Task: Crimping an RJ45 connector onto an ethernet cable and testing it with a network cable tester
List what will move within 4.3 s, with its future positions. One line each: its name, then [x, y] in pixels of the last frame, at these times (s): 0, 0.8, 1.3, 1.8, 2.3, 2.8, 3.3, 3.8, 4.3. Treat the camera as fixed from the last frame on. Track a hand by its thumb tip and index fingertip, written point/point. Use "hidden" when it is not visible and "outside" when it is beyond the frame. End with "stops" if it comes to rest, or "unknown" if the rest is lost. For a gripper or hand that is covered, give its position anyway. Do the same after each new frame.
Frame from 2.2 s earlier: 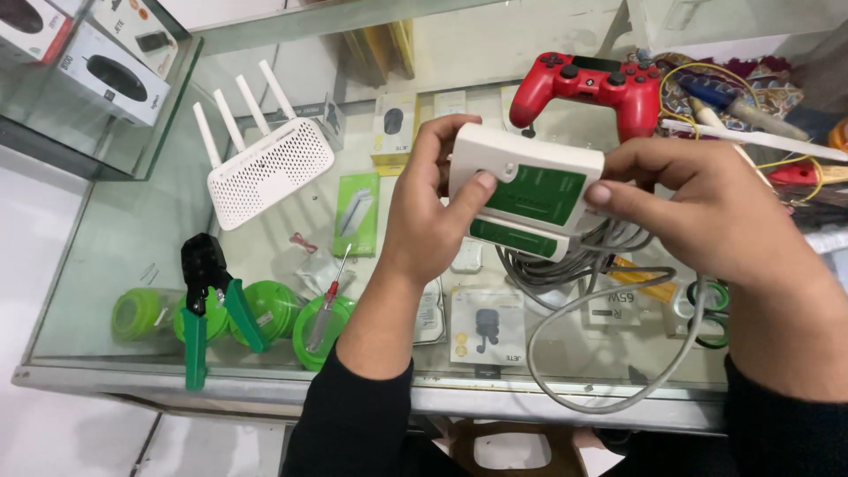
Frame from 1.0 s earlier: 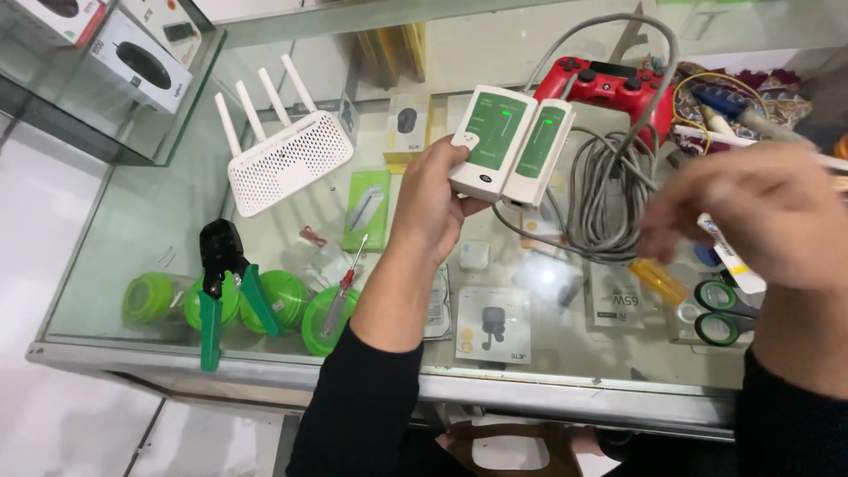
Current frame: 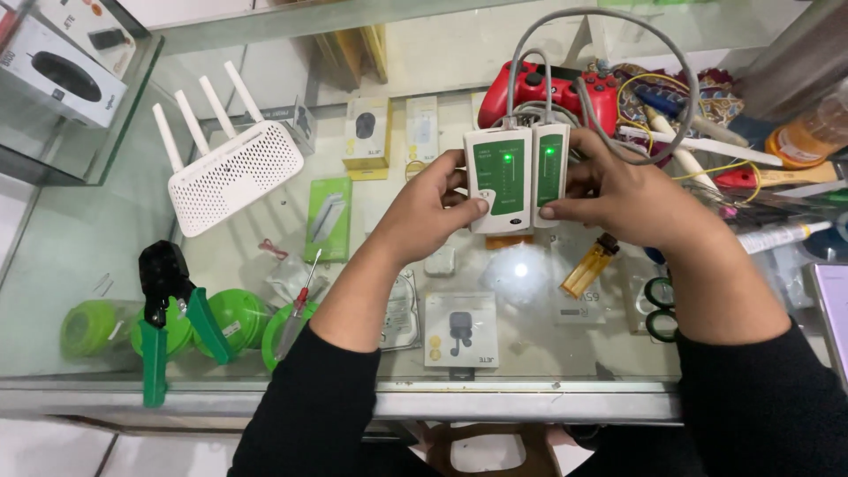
white and green network cable tester: [517, 179] [501, 236] [503, 237] [501, 238] [501, 239] [500, 240] [499, 222] stops
grey ethernet cable: [590, 113] [561, 140] [561, 141] [558, 139] [558, 140] [558, 141] [561, 129] stops
left hand: [482, 202]/[487, 163] [464, 264]/[480, 192] [467, 265]/[479, 200] [467, 265]/[477, 201] [466, 266]/[477, 203] [465, 265]/[481, 199] [460, 237]/[470, 167] [461, 242]/[476, 182] [460, 246]/[474, 183]
right hand: [551, 215]/[553, 149] [545, 253]/[520, 184] [549, 256]/[524, 188] [546, 256]/[525, 187] [548, 256]/[523, 188] [550, 251]/[522, 191] [551, 229]/[519, 181] [553, 232]/[520, 182] [558, 234]/[526, 178]

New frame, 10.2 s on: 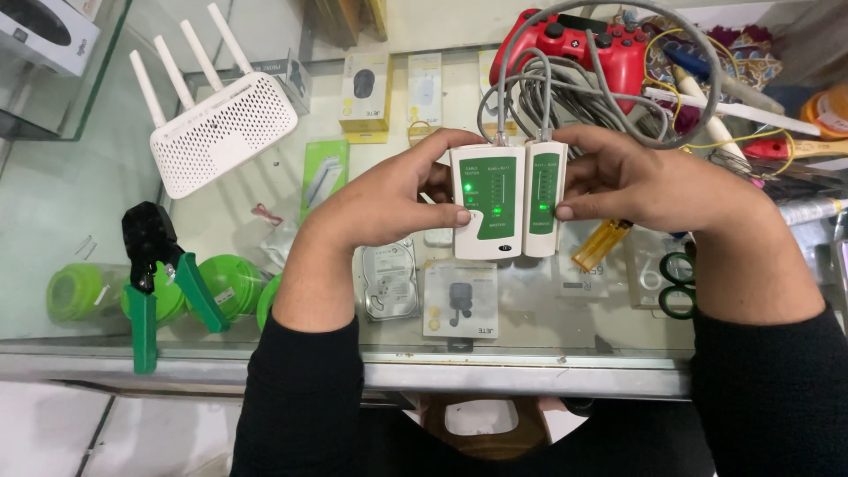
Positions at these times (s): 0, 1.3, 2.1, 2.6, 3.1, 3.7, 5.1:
left hand: [466, 220]/[486, 150] [465, 220]/[484, 150] [466, 219]/[485, 150] [470, 202]/[477, 156] [465, 207]/[474, 166] stops
right hand: [568, 214]/[537, 149] [570, 214]/[538, 144] [568, 213]/[534, 148] [568, 198]/[541, 125] stops

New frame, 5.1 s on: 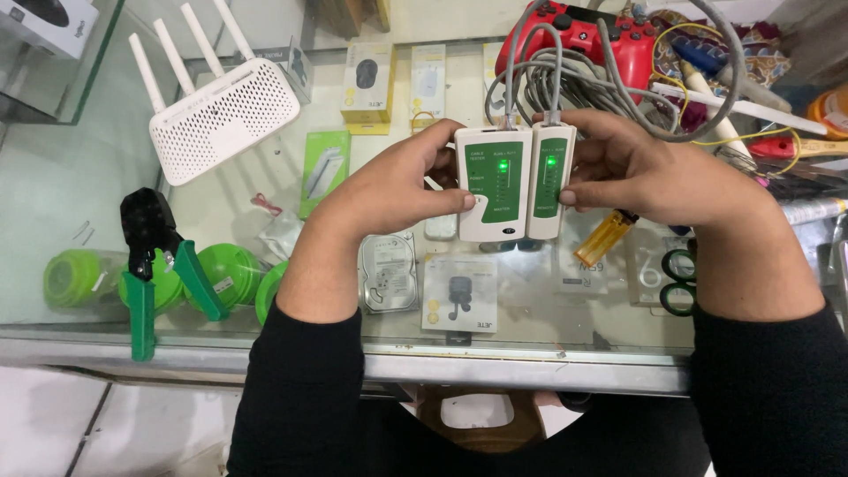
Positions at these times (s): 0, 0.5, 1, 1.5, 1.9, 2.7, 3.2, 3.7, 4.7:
white and green network cable tester: [514, 183] [514, 183] [514, 183] [513, 175] [515, 176] [502, 209] [496, 226] [451, 214] [478, 265]
grey ethernet cable: [587, 82] [586, 83] [586, 82] [585, 80] [582, 80] [623, 93] [628, 109] [601, 115] [594, 135]
left hand: [471, 201]/[478, 160] [470, 202]/[475, 163] [470, 201]/[477, 163] [477, 191]/[485, 124] [474, 193]/[488, 136] [492, 203]/[474, 118] [484, 226]/[481, 131] [437, 213]/[433, 147] [476, 267]/[485, 195]
right hand: [579, 194]/[549, 119] [577, 194]/[546, 120] [576, 193]/[549, 118] [569, 189]/[549, 112] [570, 188]/[547, 115] [554, 171]/[561, 166] [557, 166]/[549, 161] [541, 194]/[559, 245] [522, 213]/[513, 213]

